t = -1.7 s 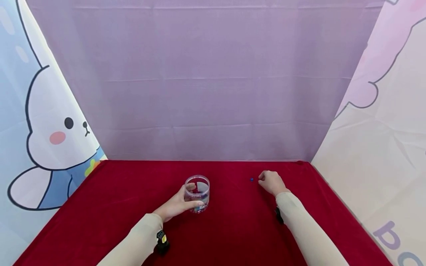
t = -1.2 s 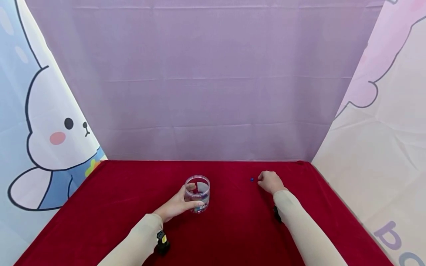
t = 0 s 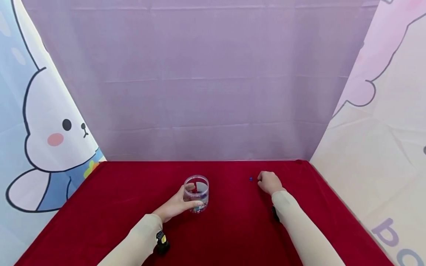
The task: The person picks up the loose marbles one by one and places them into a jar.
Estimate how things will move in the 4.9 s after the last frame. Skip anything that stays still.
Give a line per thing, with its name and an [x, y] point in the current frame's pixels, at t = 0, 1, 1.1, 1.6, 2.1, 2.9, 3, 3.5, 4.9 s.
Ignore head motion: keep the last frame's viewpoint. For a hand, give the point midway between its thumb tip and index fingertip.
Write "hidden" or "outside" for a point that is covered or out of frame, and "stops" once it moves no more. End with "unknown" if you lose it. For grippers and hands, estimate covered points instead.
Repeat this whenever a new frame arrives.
small dark marble: hidden hidden hidden hidden hidden [215, 175] [212, 175] [202, 180] hidden
right hand: [258, 182] [255, 179] [253, 178] [245, 175] [235, 175] [212, 178] [210, 178] [201, 182] [215, 180]

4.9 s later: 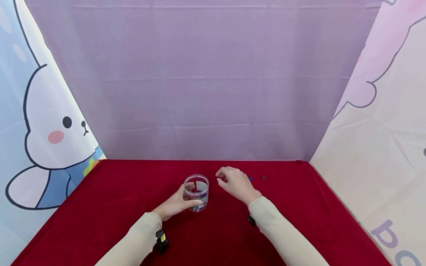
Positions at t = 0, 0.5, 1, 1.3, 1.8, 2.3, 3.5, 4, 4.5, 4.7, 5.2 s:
blue marble: [251, 178] [251, 178] [251, 178] [251, 178] [251, 178] [252, 178] [252, 179] [250, 177] [244, 175] [241, 175] [232, 173]
right hand: [216, 179] [230, 179] [242, 179] [247, 179] [251, 180] [248, 181] [250, 182] [248, 181] [243, 179] [241, 178] [231, 176]

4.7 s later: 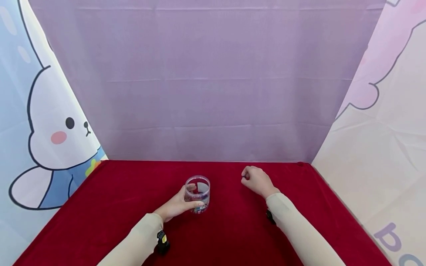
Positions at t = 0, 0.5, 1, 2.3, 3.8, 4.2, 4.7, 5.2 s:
blue marble: [243, 176] [234, 175] [222, 175] hidden hidden hidden hidden hidden
right hand: [242, 179] [233, 177] [220, 178] [201, 186] [231, 183] [241, 183] [256, 181] [262, 182]

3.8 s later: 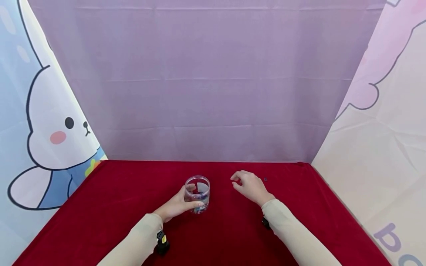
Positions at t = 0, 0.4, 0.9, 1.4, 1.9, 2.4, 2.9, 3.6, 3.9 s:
right hand: [231, 184] [241, 183] [255, 181] [262, 182] stops

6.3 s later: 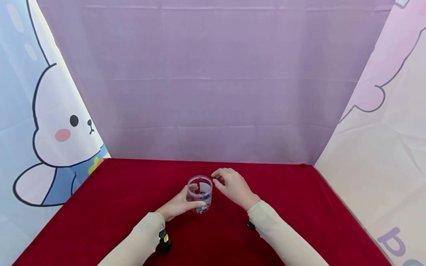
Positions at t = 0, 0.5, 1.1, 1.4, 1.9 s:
right hand: [212, 180] [203, 184] [203, 185] [208, 185] unknown

